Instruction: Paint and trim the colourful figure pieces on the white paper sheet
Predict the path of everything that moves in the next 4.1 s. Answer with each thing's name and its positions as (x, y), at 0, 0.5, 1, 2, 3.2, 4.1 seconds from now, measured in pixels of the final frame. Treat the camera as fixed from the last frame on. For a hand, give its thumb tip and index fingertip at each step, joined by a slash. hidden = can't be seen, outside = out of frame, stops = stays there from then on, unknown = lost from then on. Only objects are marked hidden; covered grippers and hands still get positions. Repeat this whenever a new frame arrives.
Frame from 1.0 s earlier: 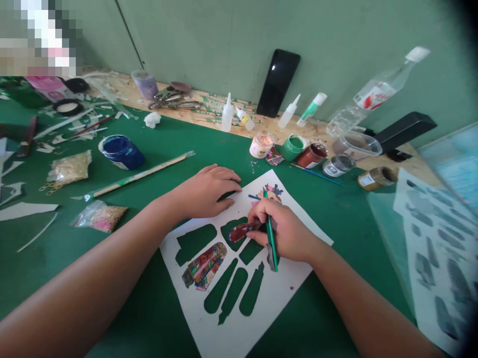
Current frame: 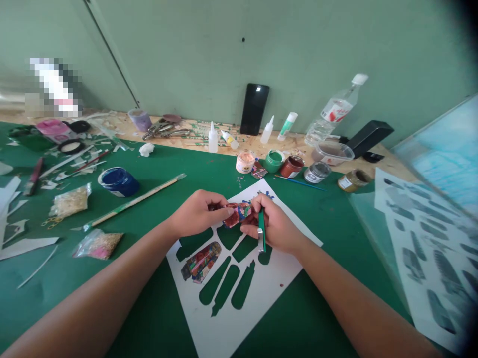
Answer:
green craft knife: (262, 229) (269, 212) (269, 209) (276, 214) (247, 215) (265, 189)
red and blue figure cutout: (238, 214) (241, 203) (245, 199) (253, 194) (235, 196) (229, 191)
left hand: (235, 211)/(230, 222) (241, 215)/(235, 223) (235, 206)/(233, 216) (241, 198)/(238, 207) (226, 202)/(234, 202) (222, 198)/(233, 202)
right hand: (242, 231)/(258, 215) (249, 200)/(270, 201) (252, 197)/(272, 199) (256, 205)/(276, 205) (236, 205)/(249, 205) (239, 195)/(236, 194)

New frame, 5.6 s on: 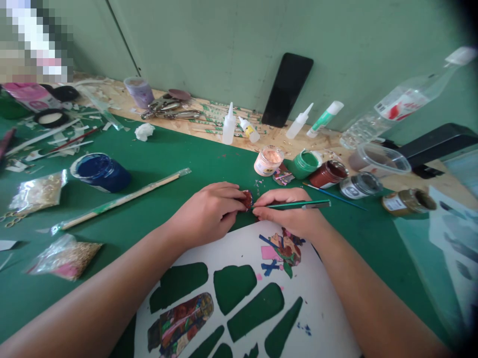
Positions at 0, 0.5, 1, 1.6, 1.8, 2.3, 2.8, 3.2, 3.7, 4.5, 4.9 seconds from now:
green craft knife: (293, 205) (293, 205) (293, 205) (293, 205) (293, 205) (293, 205) (296, 204) (294, 205) (294, 205) (296, 202) (304, 217)
left hand: (235, 208)/(253, 214) (235, 208)/(251, 213) (235, 208)/(251, 212) (235, 208)/(251, 213) (235, 208)/(251, 212) (234, 208)/(251, 213) (235, 209)/(250, 213) (234, 208)/(251, 212) (234, 208)/(251, 214) (239, 211)/(250, 212) (229, 196)/(238, 189)
right hand: (253, 211)/(254, 209) (253, 211)/(254, 210) (254, 211)/(255, 210) (254, 211)/(255, 210) (254, 211)/(255, 210) (254, 211)/(255, 210) (255, 210)/(256, 211) (255, 212)/(256, 211) (255, 210)/(256, 210) (257, 208)/(258, 208) (269, 189)/(257, 186)

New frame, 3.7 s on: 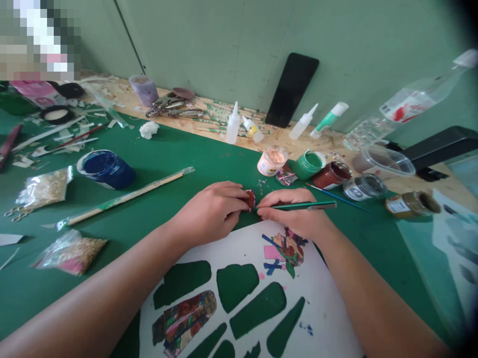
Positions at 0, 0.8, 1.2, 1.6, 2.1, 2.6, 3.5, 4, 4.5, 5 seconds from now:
green craft knife: (298, 205) (300, 203) (308, 217) (264, 209) (285, 210) (266, 217) (296, 192) (287, 202) (287, 211) (400, 242)
red and blue figure cutout: (250, 200) (250, 200) (245, 201) (248, 201) (247, 216) (251, 213) (286, 177) stops
left hand: (238, 208)/(255, 213) (242, 210)/(253, 211) (232, 196)/(242, 188) (227, 193)/(235, 164) (227, 195)/(240, 180) (229, 195)/(240, 184) (230, 196)/(241, 187) (231, 197)/(242, 190) (230, 194)/(240, 187) outside
right hand: (258, 210)/(259, 210) (260, 208)/(262, 208) (274, 189)/(261, 185) (250, 206)/(260, 197) (267, 204)/(288, 199) (253, 222)/(269, 208) (287, 184)/(296, 179) (281, 185)/(284, 185) (283, 194)/(287, 192) (423, 199)/(406, 210)

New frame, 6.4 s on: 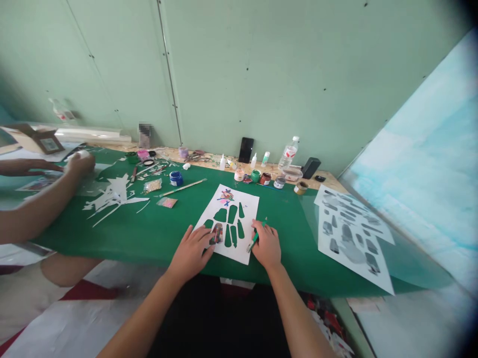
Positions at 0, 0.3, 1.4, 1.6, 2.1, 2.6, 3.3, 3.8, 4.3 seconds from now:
green craft knife: (253, 241) (257, 242) (260, 246) (261, 248) (274, 217) (259, 195) (259, 202) (257, 205) (256, 206)
white paper sheet with cut-out holes and colourful figures: (228, 223) (228, 223) (214, 212) (214, 215) (223, 210) (224, 208) stops
left hand: (212, 245)/(217, 236) (217, 253)/(217, 239) (230, 243)/(227, 232) (216, 232)/(218, 223) (238, 227)/(235, 217) (241, 224)/(237, 214) stops
right hand: (255, 233)/(252, 224) (257, 231)/(256, 226) (256, 235)/(257, 221) (256, 235)/(258, 222) (260, 208)/(257, 210) (244, 195)/(243, 195) (246, 204)/(245, 205) (244, 209)/(243, 209) (243, 209)/(243, 209)

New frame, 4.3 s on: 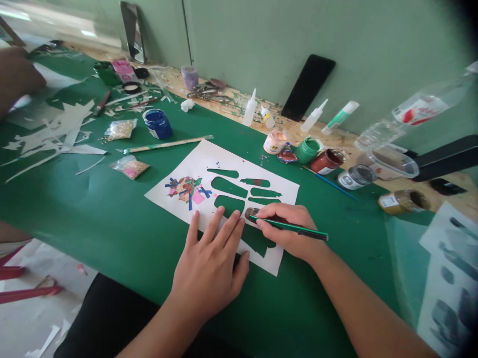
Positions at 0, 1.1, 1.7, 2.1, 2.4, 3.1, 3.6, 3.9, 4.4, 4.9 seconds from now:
green craft knife: (290, 227) (287, 243) (289, 242) (290, 241) (292, 240) (296, 240) (298, 239) (300, 240) (301, 241) (307, 225)
right hand: (259, 221)/(257, 222) (258, 225)/(256, 233) (260, 228)/(258, 235) (261, 230)/(262, 238) (261, 230)/(262, 237) (264, 230)/(266, 237) (266, 230)/(266, 237) (268, 231)/(267, 239) (270, 231)/(269, 239) (272, 222)/(272, 224)

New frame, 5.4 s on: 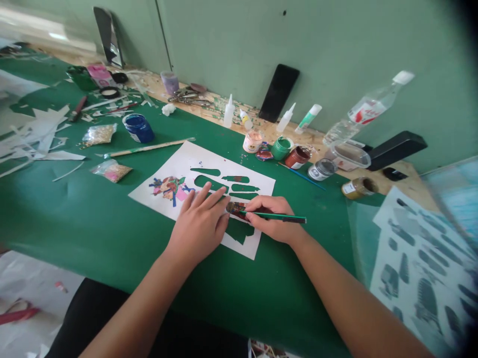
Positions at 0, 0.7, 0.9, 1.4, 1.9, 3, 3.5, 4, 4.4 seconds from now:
green craft knife: (275, 216) (272, 218) (273, 219) (273, 219) (274, 219) (273, 224) (277, 225) (279, 226) (280, 228)
left hand: (225, 213)/(230, 200) (233, 206)/(240, 193) stops
right hand: (248, 215)/(248, 216) (245, 217)/(245, 218) (245, 216)/(244, 218) (245, 218)/(245, 219) (245, 217)/(245, 218) (245, 217)/(246, 225) (247, 219)/(247, 224) (249, 220)/(249, 225) (250, 221)/(251, 226)

